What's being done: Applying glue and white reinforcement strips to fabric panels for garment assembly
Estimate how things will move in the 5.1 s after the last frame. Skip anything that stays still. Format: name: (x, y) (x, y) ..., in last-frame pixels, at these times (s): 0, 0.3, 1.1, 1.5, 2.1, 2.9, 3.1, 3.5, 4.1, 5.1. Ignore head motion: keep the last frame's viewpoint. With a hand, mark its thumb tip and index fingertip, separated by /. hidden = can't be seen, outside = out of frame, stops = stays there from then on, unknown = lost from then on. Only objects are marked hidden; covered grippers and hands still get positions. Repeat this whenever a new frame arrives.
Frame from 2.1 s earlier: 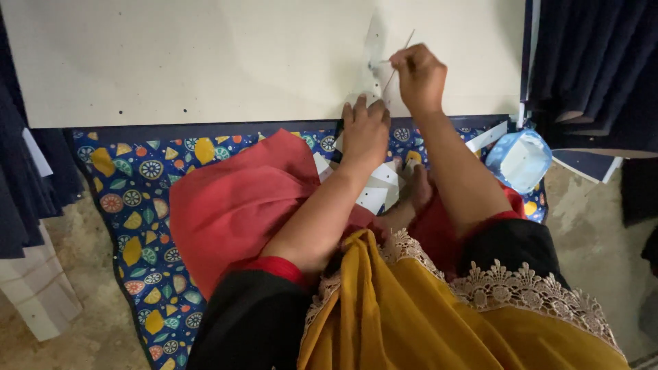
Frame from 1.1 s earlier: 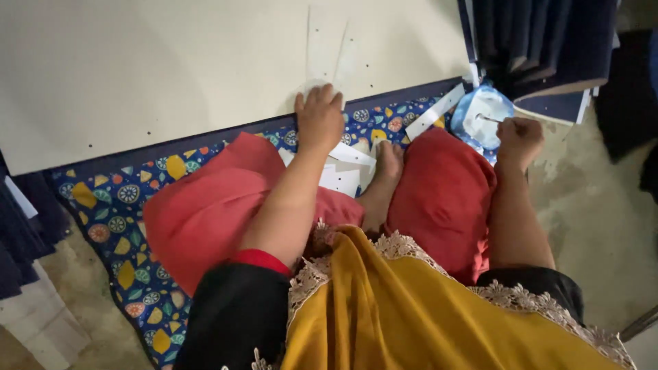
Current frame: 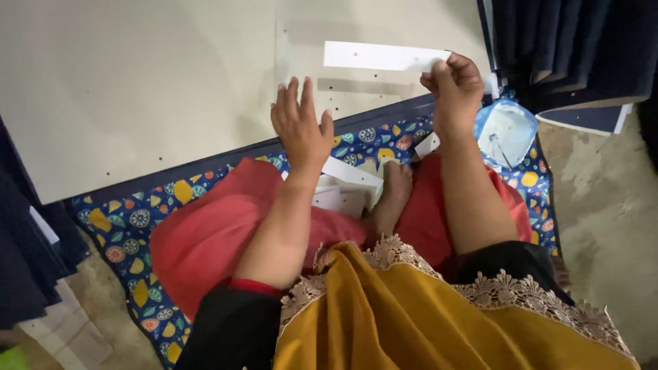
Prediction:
white reinforcement strip with two holes: (388, 58) (383, 52) (365, 92) (359, 99) (358, 101) (427, 62) (452, 69) (371, 100) (365, 104) (358, 101)
left hand: (325, 112)/(309, 79) (326, 112)/(310, 80) (322, 126)/(313, 90) (323, 128)/(327, 114) (323, 127)/(327, 117) (326, 127)/(318, 96) (326, 127)/(318, 96) (325, 130)/(316, 95) (327, 126)/(322, 101) (326, 127)/(325, 107)
right hand: (437, 62)/(444, 62) (435, 55)/(442, 52) (406, 80)/(411, 74) (399, 88)/(404, 81) (396, 93)/(401, 86) (481, 47)/(485, 42) (468, 49)/(471, 46) (322, 114)/(325, 115) (403, 111)/(398, 86) (395, 108)/(388, 85)

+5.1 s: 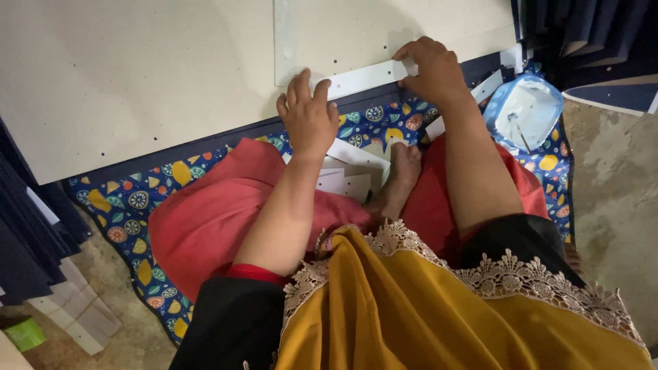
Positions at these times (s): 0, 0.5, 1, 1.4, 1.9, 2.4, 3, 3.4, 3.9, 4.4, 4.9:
white reinforcement strip with two holes: (365, 78) (367, 73) (367, 79) (365, 79) (364, 79) (364, 78) (364, 77) (365, 78) (365, 77) (370, 82) (378, 72)
left hand: (329, 106)/(328, 85) (329, 105)/(327, 79) (327, 106)/(333, 88) (329, 106)/(331, 90) (331, 107)/(331, 90) (331, 107)/(332, 91) (331, 108)/(332, 91) (331, 107)/(332, 90) (332, 107)/(332, 90) (328, 111)/(327, 84) (322, 94)/(327, 86)
right hand: (405, 85)/(398, 60) (405, 84)/(403, 58) (408, 84)/(401, 60) (403, 84)/(399, 61) (405, 81)/(403, 55) (405, 72)/(406, 51) (402, 65)/(408, 50) (401, 76)/(405, 52) (401, 76)/(404, 54) (441, 58)/(448, 42) (448, 61)/(448, 60)

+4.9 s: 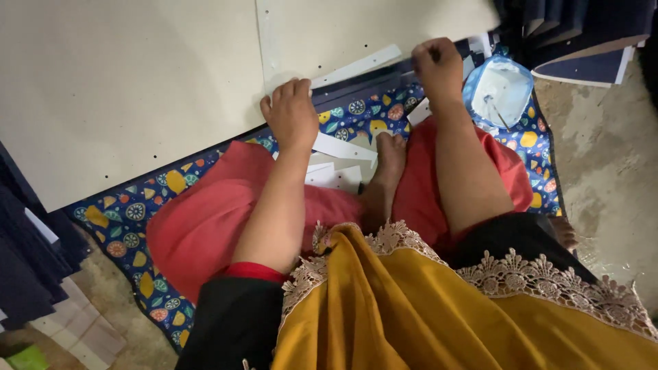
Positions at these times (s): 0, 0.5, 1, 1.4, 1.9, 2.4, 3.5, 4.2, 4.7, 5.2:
white reinforcement strip with two holes: (355, 68) (334, 60) (344, 39) (344, 37) (354, 59) (343, 69) (337, 74) stops
large cream and navy panel: (247, 64) (239, 57) (236, 48) (237, 48) (243, 54) (228, 53) stops
left hand: (304, 93)/(308, 85) (298, 92)/(304, 81) (301, 94)/(307, 81) (301, 92)/(308, 81) (305, 98)/(312, 85) (299, 101)/(299, 76) (300, 100)/(305, 84) (301, 101)/(305, 85) (301, 104)/(292, 73) (301, 100)/(306, 86)
right hand: (419, 51)/(419, 50) (365, 45)/(383, 17) (345, 36)/(361, 26) (353, 36)/(360, 32) (398, 47)/(395, 43) (415, 48)/(417, 38) (384, 63)/(379, 56) (385, 64)/(379, 57) (372, 71)/(363, 64) (356, 89)/(347, 72)

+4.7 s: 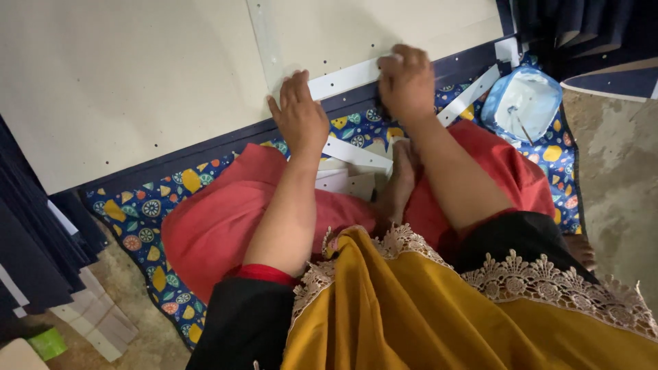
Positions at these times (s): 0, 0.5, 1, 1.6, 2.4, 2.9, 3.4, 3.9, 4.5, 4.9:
white reinforcement strip with two holes: (267, 41) (267, 41) (267, 41) (258, 70) (252, 62) (144, 81) (82, 163) (110, 162) stops
left hand: (313, 106)/(305, 75) (314, 103)/(319, 89) (314, 106)/(315, 84) (285, 115)/(268, 97) (230, 121)/(230, 107) (178, 151)/(167, 137) (46, 185)/(43, 166) (122, 194)/(93, 178) (136, 184)/(116, 168) (139, 183)/(117, 165)
right hand: (388, 76)/(379, 69) (371, 93)/(363, 76) (334, 113)/(327, 88) (345, 106)/(332, 92) (327, 136)/(319, 123) (206, 136)/(204, 112) (170, 105)/(169, 93) (168, 138)/(170, 123) (170, 144)/(169, 133) (169, 144)/(170, 132)

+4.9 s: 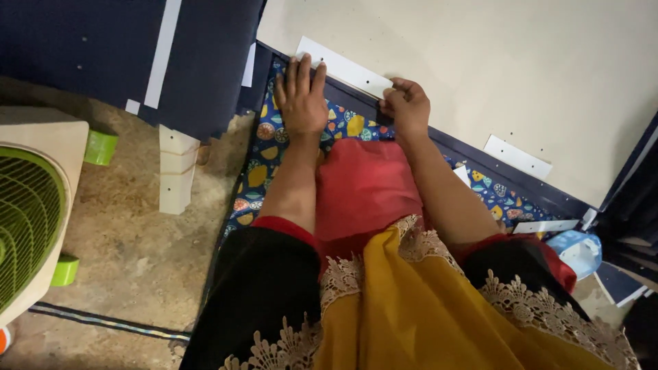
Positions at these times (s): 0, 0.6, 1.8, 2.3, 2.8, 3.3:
right hand: (388, 91)/(393, 82) (389, 90)/(390, 82) (390, 89)/(393, 81) (391, 89)/(393, 81) (392, 91)/(384, 74) (345, 77)/(333, 53)

